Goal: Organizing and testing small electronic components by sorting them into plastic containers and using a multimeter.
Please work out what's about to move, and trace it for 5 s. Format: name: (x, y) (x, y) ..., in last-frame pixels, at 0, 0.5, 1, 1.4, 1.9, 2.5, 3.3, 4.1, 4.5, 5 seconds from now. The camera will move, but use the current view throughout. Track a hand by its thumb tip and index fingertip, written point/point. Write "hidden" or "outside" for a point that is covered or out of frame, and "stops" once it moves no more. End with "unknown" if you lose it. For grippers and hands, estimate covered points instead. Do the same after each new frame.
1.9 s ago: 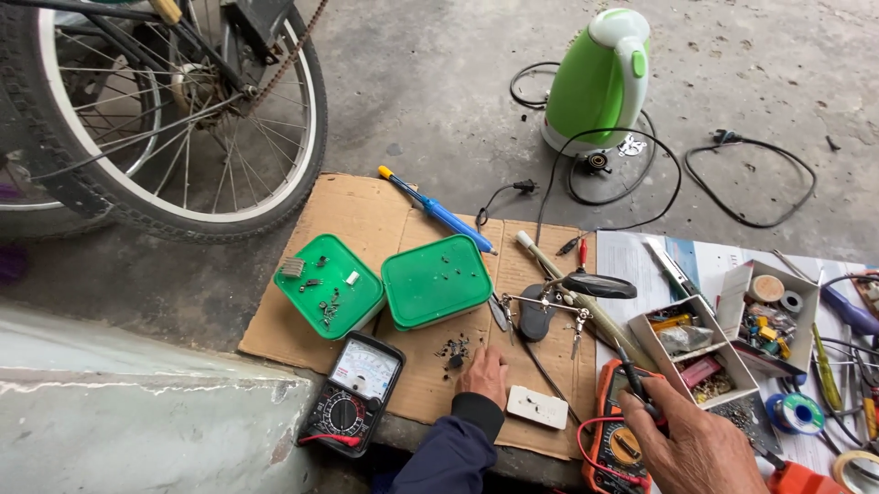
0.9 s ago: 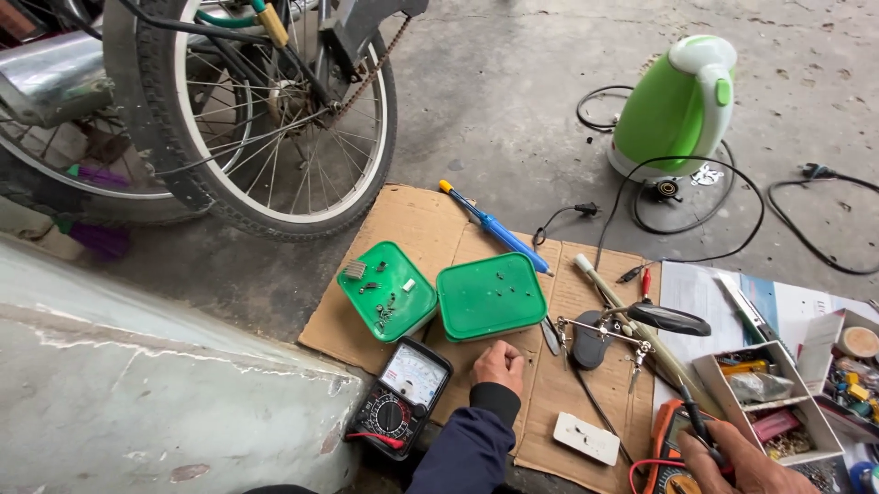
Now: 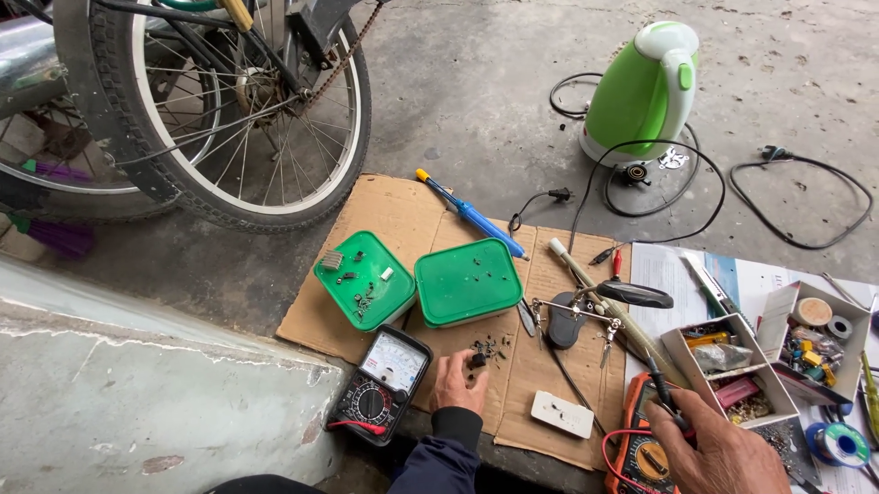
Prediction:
small black cube component: (478, 360) (485, 361) (519, 384) stops
left hand: (482, 377)/(473, 356) (488, 373)/(479, 362) (488, 388)/(476, 372) (464, 382)/(464, 375) (470, 381)/(469, 378) (471, 374)/(469, 374) (466, 368)/(465, 357) (470, 365)/(470, 360) (472, 363)/(468, 362) (539, 367)/(538, 365)
right hand: (656, 416)/(673, 405) (653, 419)/(667, 409) (654, 418)/(671, 409) (655, 421)/(668, 415) (653, 422)/(666, 417) (652, 422)/(666, 413) (650, 422)/(664, 417) stops

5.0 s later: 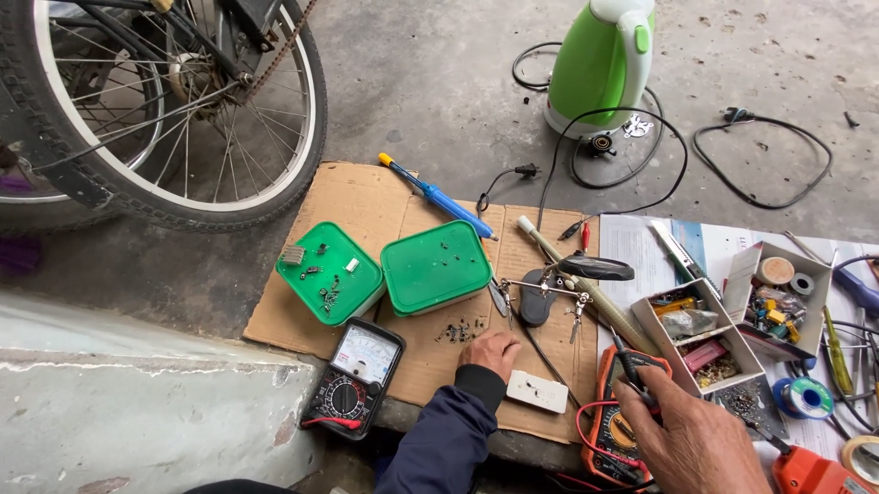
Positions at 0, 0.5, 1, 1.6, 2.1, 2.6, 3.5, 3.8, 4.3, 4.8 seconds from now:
small black cube component: (491, 365) (488, 365) (458, 363) stops
left hand: (513, 347)/(513, 345) (495, 373)/(489, 356) (437, 349)/(434, 335) (449, 337)/(449, 330) (446, 334)/(443, 335) (481, 335)/(483, 337) (487, 332)/(492, 332) (443, 330)/(445, 322) (452, 339)/(452, 334) (444, 342)/(445, 334)

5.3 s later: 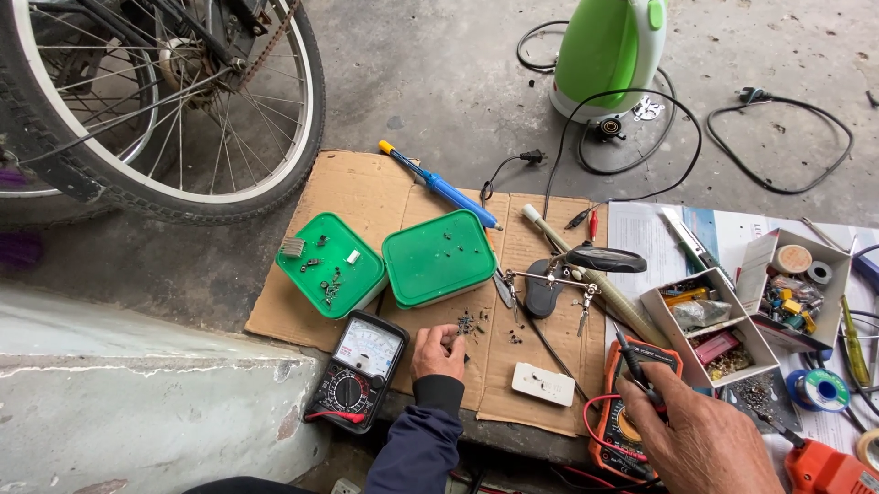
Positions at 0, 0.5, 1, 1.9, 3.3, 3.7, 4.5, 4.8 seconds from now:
left hand: (459, 341)/(454, 333) (455, 337)/(454, 338) (448, 332)/(443, 334) (458, 331)/(457, 326) (462, 341)/(457, 326) (458, 343)/(450, 324) (450, 364)/(445, 352) (454, 355)/(448, 353)

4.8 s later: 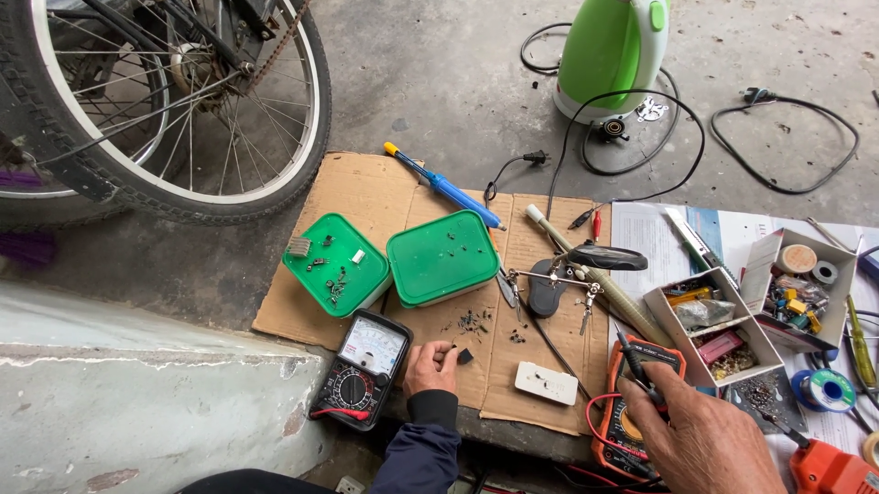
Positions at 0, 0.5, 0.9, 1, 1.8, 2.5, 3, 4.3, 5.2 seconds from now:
left hand: (455, 353)/(449, 350) (446, 339)/(444, 341) (468, 337)/(470, 330) (469, 337)/(470, 331) (489, 335)/(485, 336) (465, 310)/(460, 316) (468, 311)/(465, 316) (488, 324)/(488, 312) (493, 325)/(488, 327)

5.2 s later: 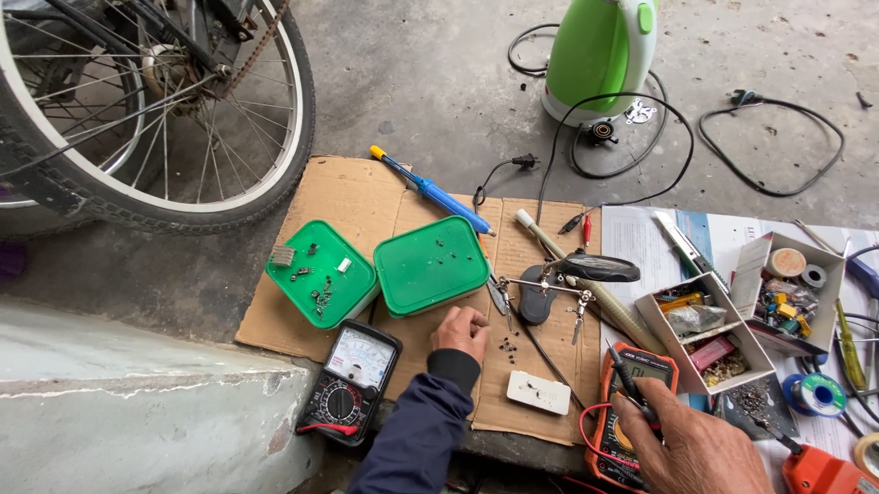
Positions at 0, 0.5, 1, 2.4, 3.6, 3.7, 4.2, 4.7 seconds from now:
left hand: (485, 331)/(481, 333) (448, 357)/(442, 342) (443, 361)/(438, 348) (439, 373)/(424, 360) (457, 350)/(430, 325) (458, 350)/(434, 325) (462, 346)/(451, 321) (457, 331)/(454, 330)

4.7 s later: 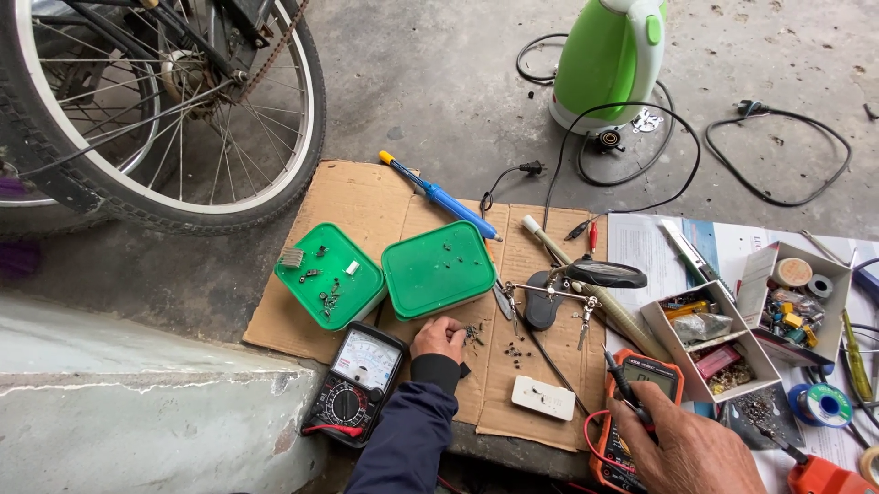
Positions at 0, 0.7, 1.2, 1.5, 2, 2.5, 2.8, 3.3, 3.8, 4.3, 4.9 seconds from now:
black multimeter test probe: (622, 383) (624, 384) (615, 394) (621, 410) (558, 461) outside outside outside outside outside outside
tiny electronic component: hidden (450, 336) hidden hidden hidden (485, 454) (487, 459) (491, 470) hidden hidden hidden
left hand: (460, 333)/(458, 332) (462, 332)/(457, 334) (457, 359)/(457, 345) (467, 398)/(472, 386) (494, 413)/(498, 402) (471, 456)/(476, 440) (474, 461)/(477, 446) (478, 470)/(481, 449) (485, 479)/(478, 437) (482, 489)/(478, 449) outside/(482, 456)
right hand: (623, 415)/(634, 406) (623, 411)/(633, 407) (619, 420)/(627, 398) (617, 441)/(626, 438) (536, 493)/(537, 477) outside outside outside outside outside/(513, 475) outside/(502, 490)

